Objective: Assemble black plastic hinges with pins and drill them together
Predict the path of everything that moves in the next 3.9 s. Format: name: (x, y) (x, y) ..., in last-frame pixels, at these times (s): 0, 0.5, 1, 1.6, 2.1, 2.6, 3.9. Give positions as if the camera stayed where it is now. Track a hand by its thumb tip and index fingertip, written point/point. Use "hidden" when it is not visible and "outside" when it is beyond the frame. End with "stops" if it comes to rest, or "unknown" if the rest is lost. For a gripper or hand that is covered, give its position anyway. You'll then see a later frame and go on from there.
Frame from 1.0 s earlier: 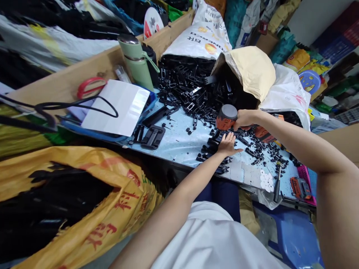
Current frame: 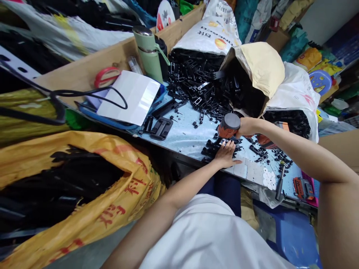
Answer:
orange cordless drill: (246, 129) (238, 136) (240, 139) (230, 142) hidden hidden (266, 147)
left hand: (241, 161)/(235, 145) (241, 160)/(234, 145) (226, 169)/(229, 155) (227, 167)/(227, 154) (224, 168)/(225, 154) stops
right hand: (235, 139)/(235, 135) (230, 146)/(230, 141) (231, 151)/(229, 144) (224, 153)/(226, 151) unknown

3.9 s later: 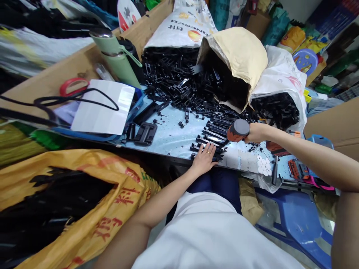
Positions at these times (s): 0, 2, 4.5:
orange cordless drill: (254, 135) (308, 159) hidden
batch of assembled black hinges: (213, 137) (214, 141) (43, 188)
yellow woven sack with red print: (70, 209) (70, 209) (56, 220)
left hand: (217, 162)/(216, 147) (205, 159)/(201, 152) (38, 176)/(27, 178)
right hand: (246, 143)/(245, 140) (300, 143)/(301, 145) (110, 189)/(115, 189)

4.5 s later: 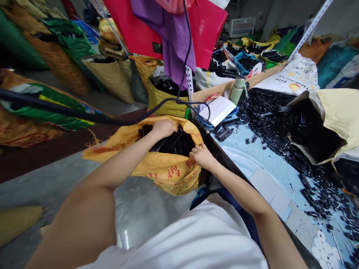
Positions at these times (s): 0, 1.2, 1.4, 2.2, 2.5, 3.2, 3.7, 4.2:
yellow woven sack with red print: (165, 153) (183, 147) stops
black plastic hinge: hidden hidden hidden (293, 137) (291, 197) (275, 189) (280, 191) (270, 197)
left hand: (177, 130)/(174, 129) (274, 129)/(269, 121) (271, 139)/(268, 133) (286, 141)/(281, 140) (281, 193)/(277, 194) (270, 188)/(272, 183) (275, 192)/(279, 188) (265, 189)/(270, 181)
right hand: (193, 155)/(192, 157) (288, 215)/(287, 212) (289, 214)/(287, 213) (284, 213)/(280, 212) (296, 200)/(289, 190) (278, 197)/(277, 188) (279, 196)/(278, 184) (286, 192)/(287, 185)

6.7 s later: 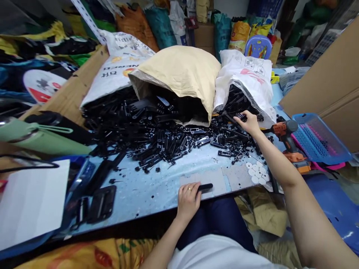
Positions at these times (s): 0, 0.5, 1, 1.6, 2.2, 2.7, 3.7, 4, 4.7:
black plastic hinge: (200, 188) (194, 187) (197, 189) (195, 191) (202, 182) (202, 182) (202, 183) (203, 182) (227, 241)
thin black hinge arm: (240, 118) (220, 166) (220, 188) (218, 188) (220, 182) (227, 181) (222, 182) (219, 183) hidden
left hand: (198, 190)/(201, 183) (193, 189)/(196, 183) (204, 185)/(206, 179) (212, 197)/(206, 184) (198, 160)/(198, 156) (183, 163)/(186, 162) (185, 184)/(189, 181) (186, 186)/(191, 181) (202, 228)/(204, 222)
right hand: (235, 119)/(237, 118) (232, 182)/(221, 181) (218, 193)/(217, 186) (213, 195)/(216, 188) (219, 188)/(220, 182) (217, 139)/(215, 139) (216, 175)/(215, 175) (214, 179)/(214, 182) (236, 227)/(234, 219)

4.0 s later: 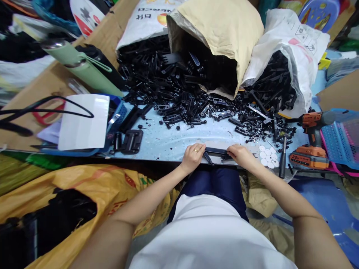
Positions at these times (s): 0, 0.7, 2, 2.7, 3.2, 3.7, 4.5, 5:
black plastic hinge: (216, 152) (233, 197) (211, 126) stops
black plastic hinge: hidden hidden (224, 145) (224, 145) (221, 146) (219, 144) (213, 153) (205, 151)
thin black hinge arm: hidden hidden hidden hidden hidden hidden (258, 107) (238, 157)
left hand: (202, 150)/(206, 147) (218, 179)/(216, 179) (186, 100)/(184, 98) (191, 129)/(191, 126) (213, 147)/(215, 139) (213, 145)/(216, 135) (210, 152)/(219, 148) (216, 155)/(219, 150)
right hand: (228, 152)/(227, 154) (249, 187)/(243, 184) (233, 152)/(232, 148) (221, 144)/(223, 134) (219, 146)/(214, 135) (219, 148)/(216, 132) (260, 113)/(257, 111) (240, 158)/(240, 156)

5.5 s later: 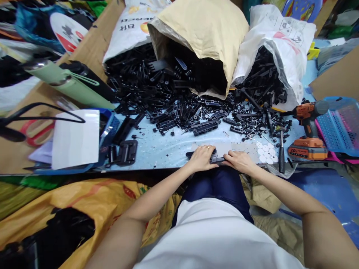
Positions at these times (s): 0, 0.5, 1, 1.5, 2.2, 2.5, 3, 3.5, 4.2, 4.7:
black plastic hinge: (202, 155) (202, 157) (210, 154) (210, 154) (212, 153) (213, 154) (214, 154) (213, 154) (231, 181) (233, 183)
thin black hinge arm: (223, 158) (220, 159) (227, 156) (230, 156) (230, 156) (230, 156) (230, 156) (223, 158) hidden hidden
left hand: (218, 165)/(215, 151) (218, 164)/(214, 155) (181, 133)/(179, 130) (191, 147)/(195, 148) (199, 153)/(201, 150) (198, 153)/(201, 149) (198, 153)/(202, 149) (199, 153)/(202, 150) (217, 173)/(213, 170) (220, 194)/(229, 165)
right hand: (222, 163)/(225, 158) (223, 160)/(224, 158) (229, 158)/(231, 154) (226, 123)/(224, 121) (222, 111)/(221, 111) (203, 116)/(201, 114) (213, 118)/(210, 116) (225, 152)/(221, 153) (238, 181)/(243, 173) (226, 153)/(219, 140)

